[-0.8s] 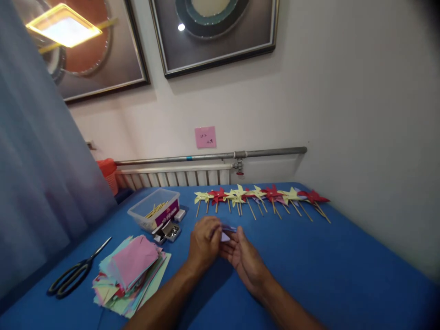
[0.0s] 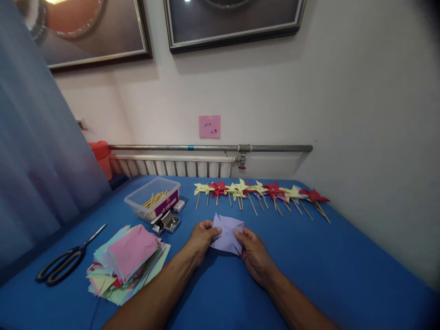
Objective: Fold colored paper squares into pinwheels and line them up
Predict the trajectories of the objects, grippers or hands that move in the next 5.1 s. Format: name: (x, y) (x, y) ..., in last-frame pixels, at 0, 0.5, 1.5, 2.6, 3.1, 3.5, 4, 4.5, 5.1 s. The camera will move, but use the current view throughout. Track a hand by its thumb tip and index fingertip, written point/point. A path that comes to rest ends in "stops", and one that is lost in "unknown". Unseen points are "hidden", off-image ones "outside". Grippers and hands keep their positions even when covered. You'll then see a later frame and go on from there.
lavender paper square: (228, 234) (230, 237) (229, 238) (231, 236) (231, 237) (227, 237) (226, 240) (226, 243) (225, 238)

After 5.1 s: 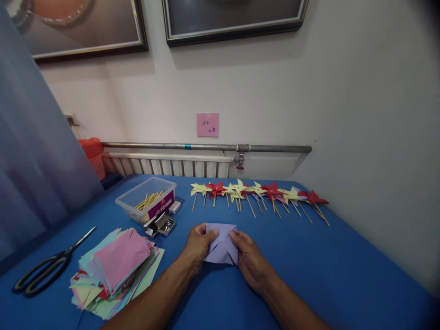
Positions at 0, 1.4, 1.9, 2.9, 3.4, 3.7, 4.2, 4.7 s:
lavender paper square: (221, 243) (224, 245) (227, 245) (230, 245) (230, 241) (224, 244) (225, 246) (220, 247)
left hand: (223, 229)/(218, 229) (225, 238)/(221, 232) (216, 234)/(214, 239) (219, 235)/(222, 241) (221, 238)/(222, 242) (225, 238)/(217, 240) (226, 241)/(216, 242) (221, 242)/(216, 241)
right hand: (227, 231)/(223, 231) (222, 237)/(221, 231) (223, 236)/(226, 230) (229, 231)/(229, 232) (227, 236)/(230, 232) (223, 239)/(226, 234) (226, 234)/(232, 238) (228, 233)/(226, 243)

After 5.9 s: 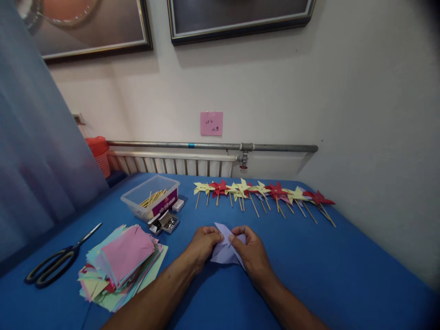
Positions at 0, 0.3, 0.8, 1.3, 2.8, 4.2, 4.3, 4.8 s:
left hand: (224, 238)/(220, 240) (228, 236)/(221, 239) (230, 239)/(221, 240) (226, 238)/(219, 239) (218, 233)/(213, 233) (220, 234)/(213, 235) (220, 234)/(214, 235) (225, 238)/(220, 238)
right hand: (229, 234)/(232, 232) (228, 234)/(232, 234) (228, 237)/(232, 234) (227, 237)/(231, 230) (231, 246)/(225, 240) (238, 245)/(229, 237) (235, 244)/(228, 238) (229, 239)/(231, 249)

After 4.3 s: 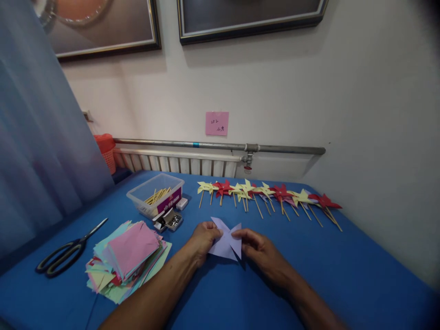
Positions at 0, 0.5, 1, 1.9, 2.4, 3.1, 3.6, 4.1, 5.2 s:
left hand: (224, 234)/(218, 234) (229, 238)/(224, 238) (230, 236)/(223, 237) (232, 236)/(225, 239) (225, 233)/(219, 233) (230, 236)/(224, 237) (231, 237)/(225, 239) (233, 239)/(226, 240) (234, 233)/(225, 235)
right hand: (240, 244)/(232, 238) (233, 239)/(235, 248) (236, 234)/(237, 244) (234, 230)/(236, 226) (241, 246)/(235, 233) (235, 238)/(235, 248) (235, 239)/(240, 249) (234, 241)/(240, 250) (232, 233)/(230, 237)

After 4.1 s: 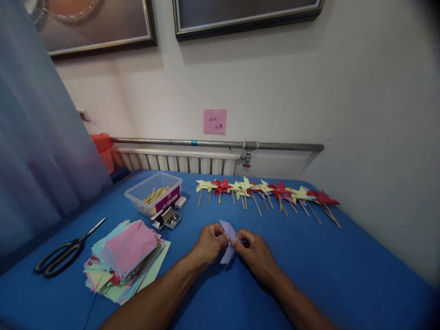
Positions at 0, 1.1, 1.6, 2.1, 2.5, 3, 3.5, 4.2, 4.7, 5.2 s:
lavender paper square: (230, 241) (230, 236) (230, 238) (228, 239) (228, 238) (223, 232) (226, 235) (227, 238) stops
left hand: (231, 237)/(224, 237) (232, 231)/(223, 233) (231, 233)/(226, 233) (230, 236)/(226, 235) (231, 235)/(230, 232) (224, 227)/(222, 225) (230, 232)/(230, 230) (232, 237)/(233, 233) stops
right hand: (232, 239)/(238, 247) (230, 230)/(228, 234) (228, 232)/(227, 231) (226, 232)/(225, 232) (229, 230)/(226, 226) (228, 246)/(224, 239) (229, 235)/(231, 243) (228, 235)/(230, 228) (229, 234)/(234, 213) (228, 236)/(230, 221)

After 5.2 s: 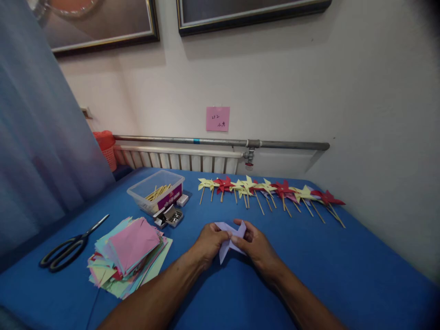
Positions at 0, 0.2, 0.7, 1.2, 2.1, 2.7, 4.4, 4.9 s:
lavender paper square: (231, 238) (233, 237) (233, 237) (232, 236) (235, 234) (236, 233) hidden (237, 231)
left hand: (234, 235)/(236, 234) (236, 233)/(235, 234) (235, 232)/(235, 234) (234, 232)/(233, 233) (175, 213)/(177, 214) (175, 213)/(176, 215) (200, 227)/(204, 230) (226, 232)/(229, 236)
right hand: (231, 235)/(232, 220) (234, 233)/(234, 225) (230, 234)/(231, 230) (229, 231)/(227, 230) (233, 232)/(233, 229) (234, 232)/(234, 229) unknown

